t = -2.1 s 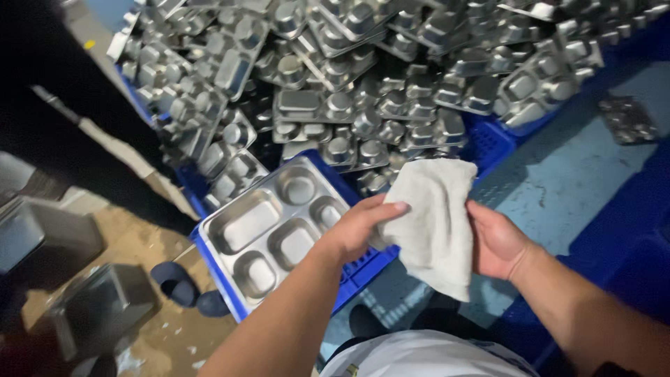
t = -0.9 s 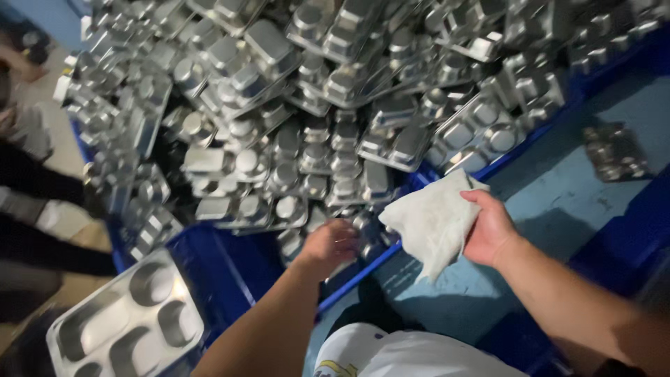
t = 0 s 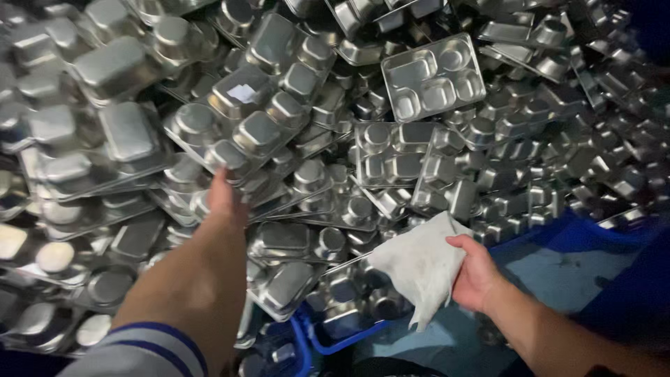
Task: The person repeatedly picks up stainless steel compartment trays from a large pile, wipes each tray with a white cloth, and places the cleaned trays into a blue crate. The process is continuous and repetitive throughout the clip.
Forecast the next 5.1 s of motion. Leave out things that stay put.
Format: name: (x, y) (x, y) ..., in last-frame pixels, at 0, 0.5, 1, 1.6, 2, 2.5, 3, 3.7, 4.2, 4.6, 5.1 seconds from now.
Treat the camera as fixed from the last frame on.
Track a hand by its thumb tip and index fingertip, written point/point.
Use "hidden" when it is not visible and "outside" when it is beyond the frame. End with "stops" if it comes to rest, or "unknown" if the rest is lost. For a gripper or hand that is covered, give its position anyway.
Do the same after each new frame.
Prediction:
white cloth: (421, 266) (431, 253) (424, 261) (404, 287) (314, 333) outside outside outside outside outside outside
steel compartment tray with white sticker: (237, 119) (240, 124) (232, 138) (219, 202) (212, 254) (244, 319) (280, 309) (241, 339) (275, 317) (244, 293) (260, 282)
steel compartment tray: hidden hidden hidden hidden (171, 317) outside (127, 368) outside stops
left hand: (223, 166)/(233, 171) (221, 152)/(235, 156) (204, 180)/(224, 173) (174, 264)/(199, 250) (136, 326)/(170, 339) outside (110, 365)/(96, 373) (166, 342)/(216, 324) (171, 343)/(229, 312) (120, 368)/(204, 333) outside/(203, 335)
right hand: (450, 238)/(425, 240) (454, 230)/(433, 233) (447, 235)/(427, 239) (421, 262)/(404, 266) (280, 321)/(287, 277) outside/(230, 370) (258, 353)/(265, 356) (260, 375)/(264, 350) outside/(172, 340) outside outside

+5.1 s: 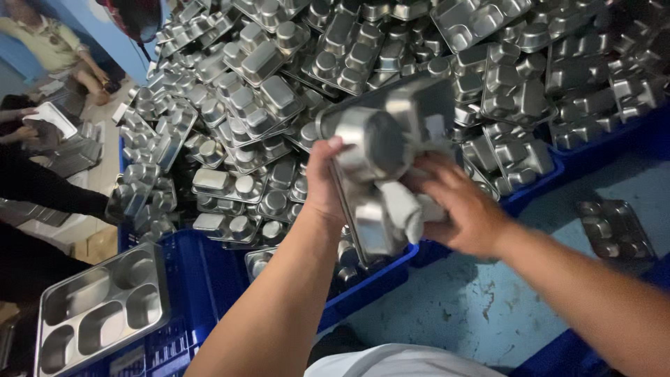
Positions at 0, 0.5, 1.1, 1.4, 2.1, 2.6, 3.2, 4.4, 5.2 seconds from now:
white cloth: (406, 207) (446, 151) (486, 132) (426, 188) (422, 187) (439, 197) (496, 140) (466, 209) (500, 164)
steel compartment tray with white sticker: (389, 168) (391, 179) (390, 189) (386, 200) (377, 206) (390, 203) (415, 205) (404, 142) (458, 148)
left hand: (333, 139)/(377, 132) (346, 156)/(389, 151) (331, 164)/(368, 152) (322, 165)/(363, 150) (303, 176)/(346, 158) (317, 173)/(358, 158) (350, 176)/(393, 163) (417, 226)/(438, 150) (377, 167)/(396, 160)
right hand: (421, 228)/(413, 173) (460, 149)/(445, 146) (498, 116)/(488, 119) (442, 149)/(448, 135) (467, 140)/(465, 139) (424, 224)/(420, 183) (516, 118)/(487, 117) (474, 119)/(434, 149) (483, 147)/(494, 140)

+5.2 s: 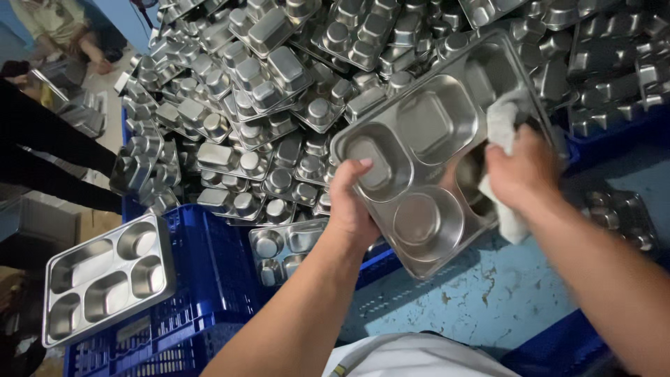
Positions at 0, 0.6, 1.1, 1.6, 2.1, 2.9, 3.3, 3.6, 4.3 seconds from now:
white cloth: (507, 162) (457, 171) (363, 207) (297, 220) (276, 245) (386, 266) (379, 291) (366, 289) (315, 197)
steel compartment tray with white sticker: (445, 152) (431, 190) (385, 161) (258, 166) (220, 272) (176, 269) stops
steel compartment tray: (291, 252) (291, 252) (291, 252) (291, 252) (291, 252) (291, 252) (317, 228) (307, 233) (250, 256)
left hand: (362, 163)/(388, 154) (369, 182)/(388, 178) (298, 140)/(332, 141) (231, 224)/(216, 205) (271, 279)/(275, 284) (323, 247)/(317, 242) (304, 250)/(300, 241) (314, 264)/(318, 255) (284, 167)/(333, 169)
right hand: (489, 142)/(503, 134) (444, 126)/(442, 138) (336, 265)/(341, 198) (305, 242)/(299, 230) (287, 250)/(282, 244) (402, 270)/(391, 259) (392, 295)/(383, 287) (374, 292)/(364, 283) (307, 246)/(303, 202)

